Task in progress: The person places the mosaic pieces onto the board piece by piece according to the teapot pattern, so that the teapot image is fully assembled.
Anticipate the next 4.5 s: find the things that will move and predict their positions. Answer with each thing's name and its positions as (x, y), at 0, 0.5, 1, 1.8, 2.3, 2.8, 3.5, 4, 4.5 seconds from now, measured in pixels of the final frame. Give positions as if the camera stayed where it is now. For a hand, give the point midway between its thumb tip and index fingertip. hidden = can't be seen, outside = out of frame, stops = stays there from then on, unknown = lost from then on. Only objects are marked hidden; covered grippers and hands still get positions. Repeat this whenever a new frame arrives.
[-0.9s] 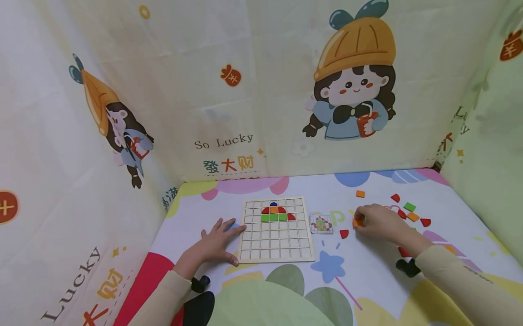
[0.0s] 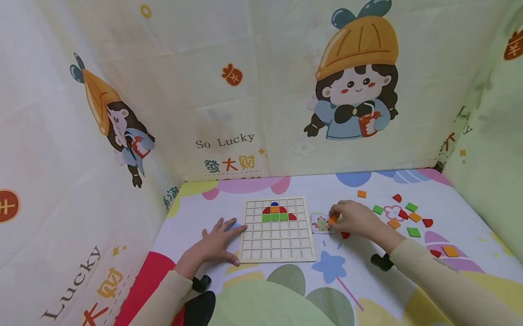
orange square mosaic tile: (332, 221) (316, 219) (302, 220) (278, 224) (270, 225) (267, 226) stops
right hand: (332, 225) (318, 224) (304, 224) (278, 228) (269, 228) (266, 229) (265, 230) (266, 229) (277, 225)

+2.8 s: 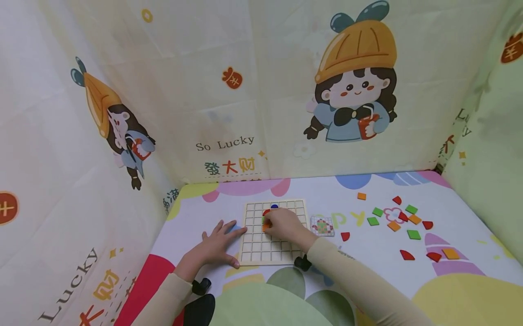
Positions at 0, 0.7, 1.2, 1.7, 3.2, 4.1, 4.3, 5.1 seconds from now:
green square mosaic tile: (373, 221) (373, 221) (373, 221) (373, 221) hidden (371, 222) (373, 221) (362, 219)
right hand: (265, 231) (265, 232) (266, 231) (277, 227) (356, 223) (370, 226) (372, 227) (361, 224)

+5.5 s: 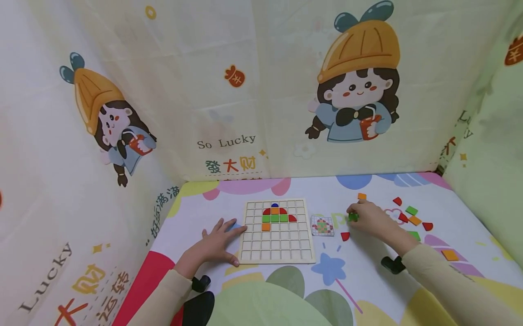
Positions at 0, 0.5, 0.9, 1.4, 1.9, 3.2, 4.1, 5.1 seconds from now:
green square mosaic tile: (353, 216) (340, 215) (326, 215) (314, 214) (301, 216) (275, 224) stops
right hand: (351, 221) (338, 218) (329, 220) (317, 218) (304, 220) (277, 229) (273, 231) (293, 218)

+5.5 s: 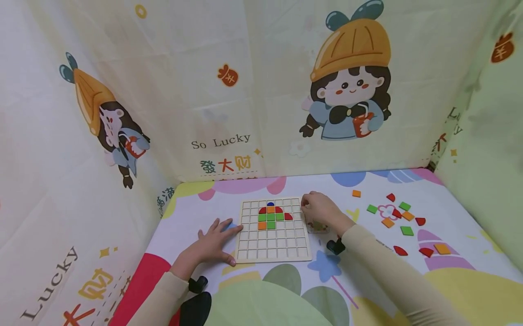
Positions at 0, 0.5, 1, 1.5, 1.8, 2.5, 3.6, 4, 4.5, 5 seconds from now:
orange square mosaic tile: (356, 194) (356, 194) hidden hidden hidden (354, 195) (340, 197) (331, 199) (320, 201) (308, 205)
right hand: (303, 210) (318, 203) (332, 195) (347, 196) (348, 199) (355, 202) (339, 201) (330, 202) (319, 204) (308, 209)

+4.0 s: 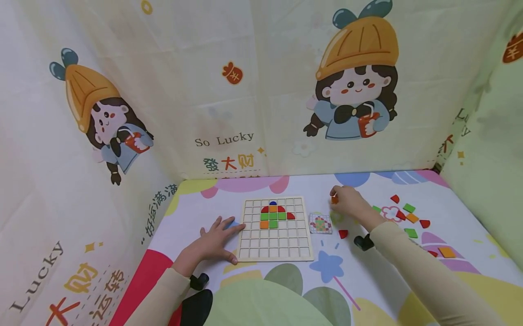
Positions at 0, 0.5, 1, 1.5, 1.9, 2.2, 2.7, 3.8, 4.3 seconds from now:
orange square mosaic tile: (334, 199) (324, 201) (311, 205) (300, 210) (290, 218) (287, 223) (283, 224) stops
right hand: (333, 202) (322, 204) (310, 209) (300, 217) (290, 223) (286, 227) (282, 229) (283, 228) (301, 221)

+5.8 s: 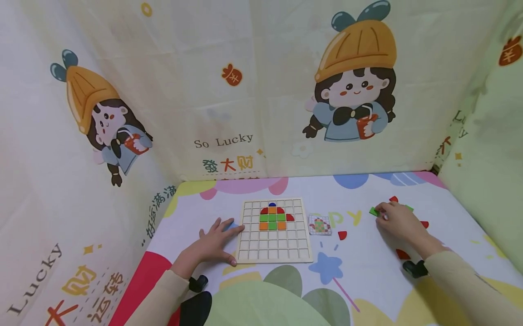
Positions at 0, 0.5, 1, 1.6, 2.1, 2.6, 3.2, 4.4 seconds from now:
green square mosaic tile: (374, 212) (370, 212) (367, 211) (350, 211) (331, 215) (315, 220) (296, 227) (281, 234)
right hand: (379, 217) (373, 217) (370, 214) (350, 214) (331, 219) (315, 225) (295, 232) (280, 239)

